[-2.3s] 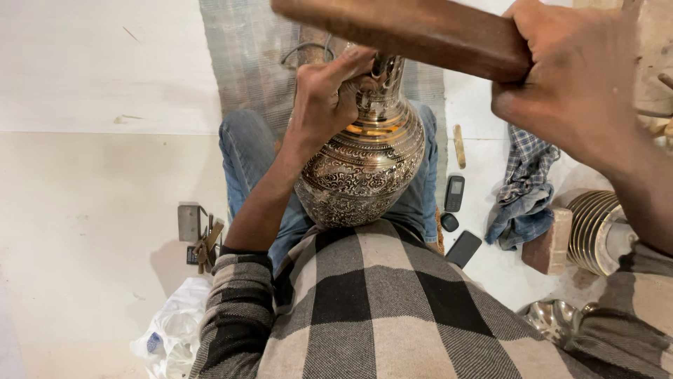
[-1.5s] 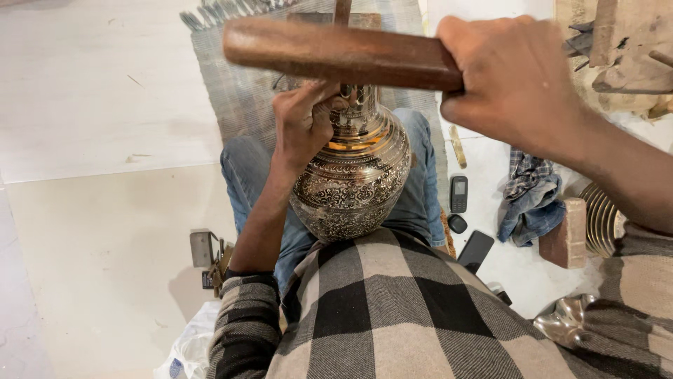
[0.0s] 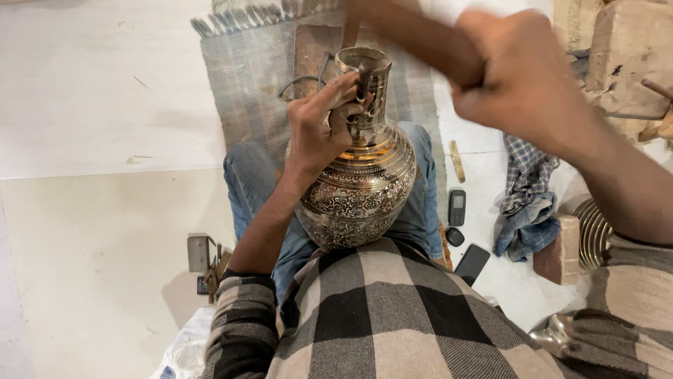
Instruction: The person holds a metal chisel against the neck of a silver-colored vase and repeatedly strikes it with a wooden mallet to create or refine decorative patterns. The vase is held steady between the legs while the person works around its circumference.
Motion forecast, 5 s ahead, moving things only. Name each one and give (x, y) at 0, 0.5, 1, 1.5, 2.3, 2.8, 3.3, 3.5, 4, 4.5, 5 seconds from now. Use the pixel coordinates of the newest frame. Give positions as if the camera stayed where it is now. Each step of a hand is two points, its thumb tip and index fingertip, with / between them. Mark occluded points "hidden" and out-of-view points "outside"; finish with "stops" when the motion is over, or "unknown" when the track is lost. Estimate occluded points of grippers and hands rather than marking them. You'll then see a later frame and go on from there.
wooden mallet: (436, 44) (462, 96) (540, 108) (509, 108) (490, 127) (483, 139) (464, 140) (560, 136) (480, 125) (446, 126) (541, 74)
small metal chisel: (363, 84) (368, 100) (376, 101) (376, 98) (375, 105) (376, 111) (378, 117) (380, 102) (378, 102) (372, 96) (365, 92)
left hand: (347, 94)/(358, 68) (341, 94)/(371, 80) (341, 99)/(373, 86) (351, 107)/(372, 89) (340, 108)/(372, 95) (340, 103)/(375, 97) (335, 107)/(379, 101) (340, 101)/(376, 90) (341, 108)/(374, 92) (335, 102)/(365, 86) (331, 99)/(361, 79)
right hand: (453, 81)/(462, 55) (419, 146)/(430, 149) (469, 135)/(478, 138) (488, 133)/(496, 127) (482, 144)/(496, 142) (484, 159)/(496, 154) (479, 164)/(492, 160) (475, 157)/(488, 153) (476, 147)/(493, 143) (453, 150)/(467, 142) (477, 109)/(492, 103)

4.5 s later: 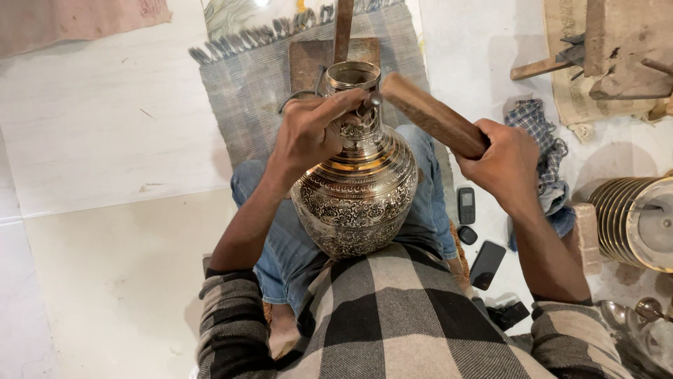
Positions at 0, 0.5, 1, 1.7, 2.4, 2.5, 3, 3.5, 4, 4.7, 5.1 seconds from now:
wooden mallet: (447, 124) (535, 65) (466, 88) (494, 97) (463, 102) (486, 85) (457, 73) (471, 77) (454, 154) (484, 136) (506, 125)
small metal chisel: (369, 103) (361, 100) (366, 99) (367, 105) (367, 104) (362, 97) (361, 94) (360, 95) (380, 91) (388, 101) (387, 102)
left hand: (333, 112)/(361, 94) (329, 109)/(356, 88) (334, 104)/(359, 88) (344, 110)/(363, 92) (330, 111)/(360, 91) (333, 105)/(352, 83) (336, 109)/(352, 82) (341, 96)/(359, 84) (349, 86)/(383, 71) (351, 95)/(388, 85) (352, 98)/(389, 87)
right hand: (457, 147)/(470, 138) (474, 105)/(489, 98) (487, 115)/(496, 105) (472, 127)/(481, 119) (487, 124)/(496, 124) (472, 114)/(482, 115) (491, 78)/(501, 73) (490, 99)/(502, 96) (425, 176)/(436, 167) (466, 150)/(472, 149) (466, 139)/(472, 141)

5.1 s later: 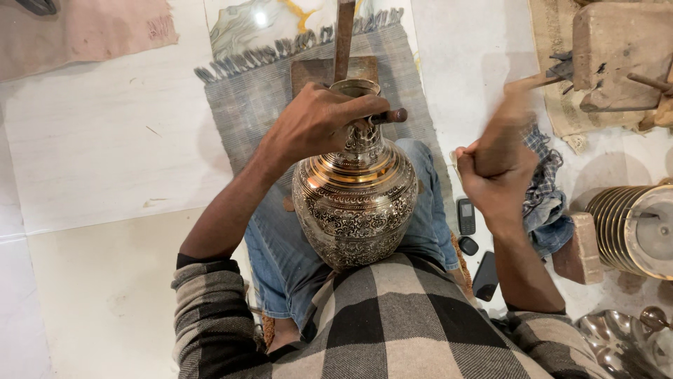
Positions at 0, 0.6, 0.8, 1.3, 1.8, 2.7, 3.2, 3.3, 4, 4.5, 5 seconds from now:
wooden mallet: (502, 137) (472, 152) (463, 156) (467, 164) (506, 157) (438, 159) (462, 145) (481, 141) (453, 147) (500, 162) (464, 173)
small metal chisel: (385, 117) (383, 122) (383, 124) (386, 131) (390, 123) (395, 111) (392, 110) (391, 112) (394, 118) (393, 125) (394, 132)
left hand: (351, 113)/(387, 102) (348, 115)/(382, 108) (350, 116)/(388, 111) (347, 110)/(390, 115) (362, 113)/(393, 108) (365, 106)/(395, 98) (373, 108)/(394, 96) (374, 114)/(394, 98) (364, 107)/(395, 103) (358, 107)/(397, 107) (362, 110)/(400, 113)
right hand: (463, 150)/(469, 152) (463, 153)/(466, 155) (458, 151)/(464, 161) (456, 158)/(463, 167) (450, 162)/(454, 166) (429, 178)/(437, 169) (451, 146)/(456, 148) (453, 148)/(457, 152) (452, 157)/(462, 163) (450, 160)/(460, 163) (447, 160)/(454, 168)

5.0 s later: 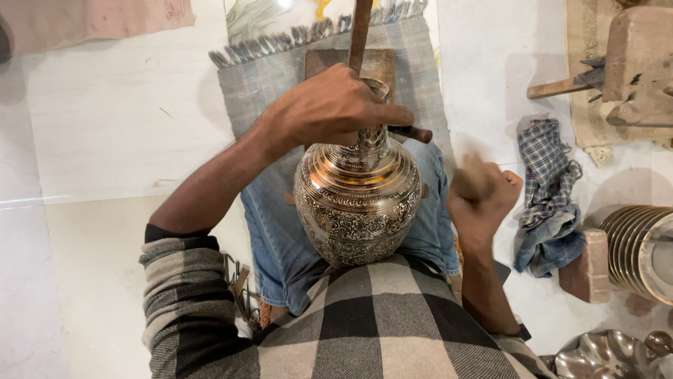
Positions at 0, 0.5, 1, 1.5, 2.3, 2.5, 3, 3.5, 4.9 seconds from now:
wooden mallet: (474, 179) (479, 175) (459, 163) (514, 172) (433, 157) (438, 165) (488, 151) (509, 150) (512, 177)
small metal chisel: (405, 131) (405, 136) (407, 122) (405, 119) (394, 105) (378, 110) (393, 116) (395, 119) (408, 127)
left hand: (373, 106)/(413, 112) (378, 110)/(413, 117) (368, 102)/(410, 104) (368, 102)/(409, 97) (362, 102)/(395, 102) (343, 93)/(387, 83) (353, 102)/(399, 96) (358, 103)/(402, 103) (368, 103)/(416, 106)
right hand: (457, 164)/(464, 172) (454, 168)/(461, 178) (445, 165)/(454, 179) (449, 164)/(467, 172) (438, 184)/(442, 175) (423, 183)/(435, 176) (474, 157)/(482, 160) (490, 160)/(502, 157) (475, 159)/(485, 163)

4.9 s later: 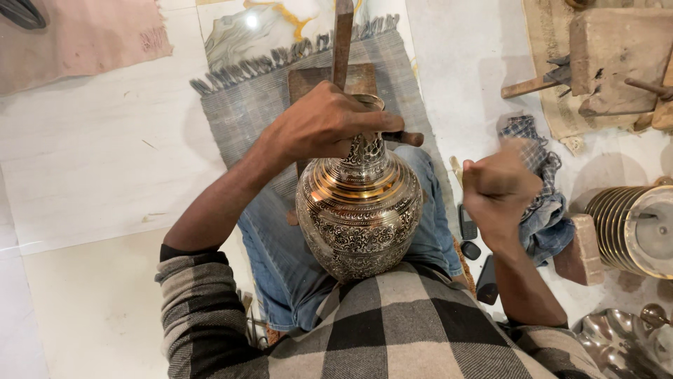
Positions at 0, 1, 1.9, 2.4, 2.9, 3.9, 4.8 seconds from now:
wooden mallet: (502, 174) (434, 198) (488, 209) (430, 200) (419, 179) (427, 172) (454, 183)
small metal chisel: (397, 136) (386, 143) (390, 165) (387, 171) (379, 147) (371, 153) (375, 157)
engraved silver vase: (360, 201) (349, 197) (346, 197) (345, 197) stops
left hand: (355, 116)/(404, 115) (357, 137)/(390, 131) (359, 142)/(385, 146) (352, 150)/(382, 155) (341, 138)/(377, 130) (335, 151)/(372, 143) (336, 147)/(388, 140)
right hand: (464, 160)/(475, 163) (405, 209)/(413, 201) (421, 191)/(434, 191) (417, 195)/(427, 192) (413, 202)/(422, 193) (423, 185)/(433, 185) (427, 192)/(434, 192)

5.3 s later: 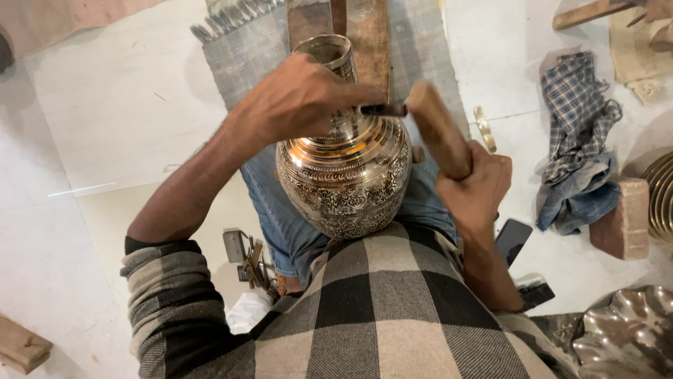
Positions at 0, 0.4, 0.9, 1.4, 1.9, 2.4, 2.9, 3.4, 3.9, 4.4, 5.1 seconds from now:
wooden mallet: (443, 135) (441, 115) (459, 126) (428, 147) (446, 112) (438, 111) (457, 105) (427, 122) (473, 125) (455, 155) (430, 76)
small metal chisel: (380, 109) (366, 96) (365, 107) (374, 119) (360, 103) (355, 104) (353, 107) (354, 111) (361, 114) (272, 74) (317, 85)
left hand: (343, 102)/(387, 101) (319, 99)/(355, 79) (317, 110)/(359, 92) (330, 119)/(370, 110) (310, 119)/(350, 86) (313, 131)/(344, 90) (311, 128)/(346, 94) (313, 131)/(350, 97) (311, 125)/(354, 97) (305, 90)/(288, 55) (328, 88)/(321, 73)
right hand: (445, 161)/(449, 161) (423, 147)/(435, 146) (435, 138)/(440, 132) (420, 164)/(429, 162) (426, 140)/(434, 140) (442, 125)/(451, 122) (430, 138)/(440, 134) (430, 145)/(439, 136) (431, 145)/(442, 145) (415, 163)/(419, 163) (446, 147)/(462, 115)

